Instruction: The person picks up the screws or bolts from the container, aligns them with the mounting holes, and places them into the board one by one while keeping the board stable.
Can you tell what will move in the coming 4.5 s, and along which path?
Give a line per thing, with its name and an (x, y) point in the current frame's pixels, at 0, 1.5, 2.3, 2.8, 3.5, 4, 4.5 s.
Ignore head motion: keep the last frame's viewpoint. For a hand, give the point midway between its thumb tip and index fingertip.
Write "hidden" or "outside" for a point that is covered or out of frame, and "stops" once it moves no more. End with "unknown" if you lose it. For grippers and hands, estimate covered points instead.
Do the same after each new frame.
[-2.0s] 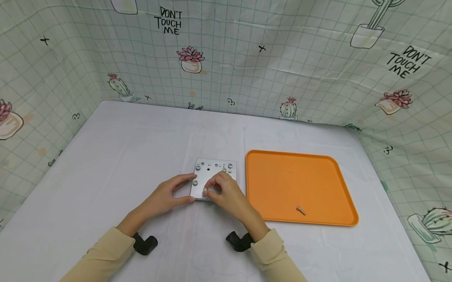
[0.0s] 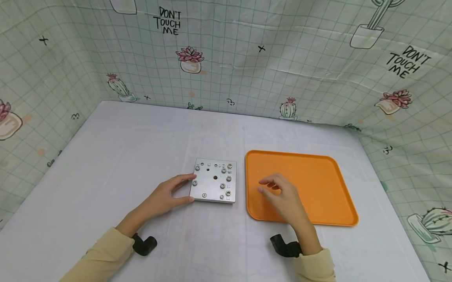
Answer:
silver socket-head screw: hidden hidden (298, 208) (292, 202) (282, 193) (260, 181) (241, 167)
right hand: (260, 185) (298, 205) (298, 209) (297, 205) (281, 192) (260, 181) (243, 166)

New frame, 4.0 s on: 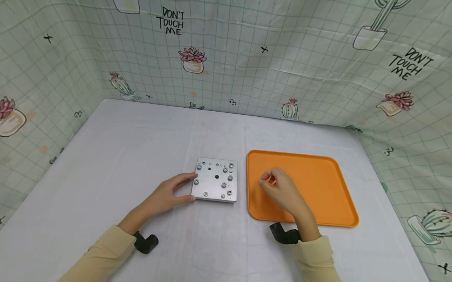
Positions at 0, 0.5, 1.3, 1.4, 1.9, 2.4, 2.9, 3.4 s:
silver socket-head screw: (262, 181) (243, 168) (221, 163) (218, 163) (210, 167) (210, 167) (210, 168) hidden
right hand: (262, 181) (245, 166) (222, 161) (219, 161) (212, 164) stops

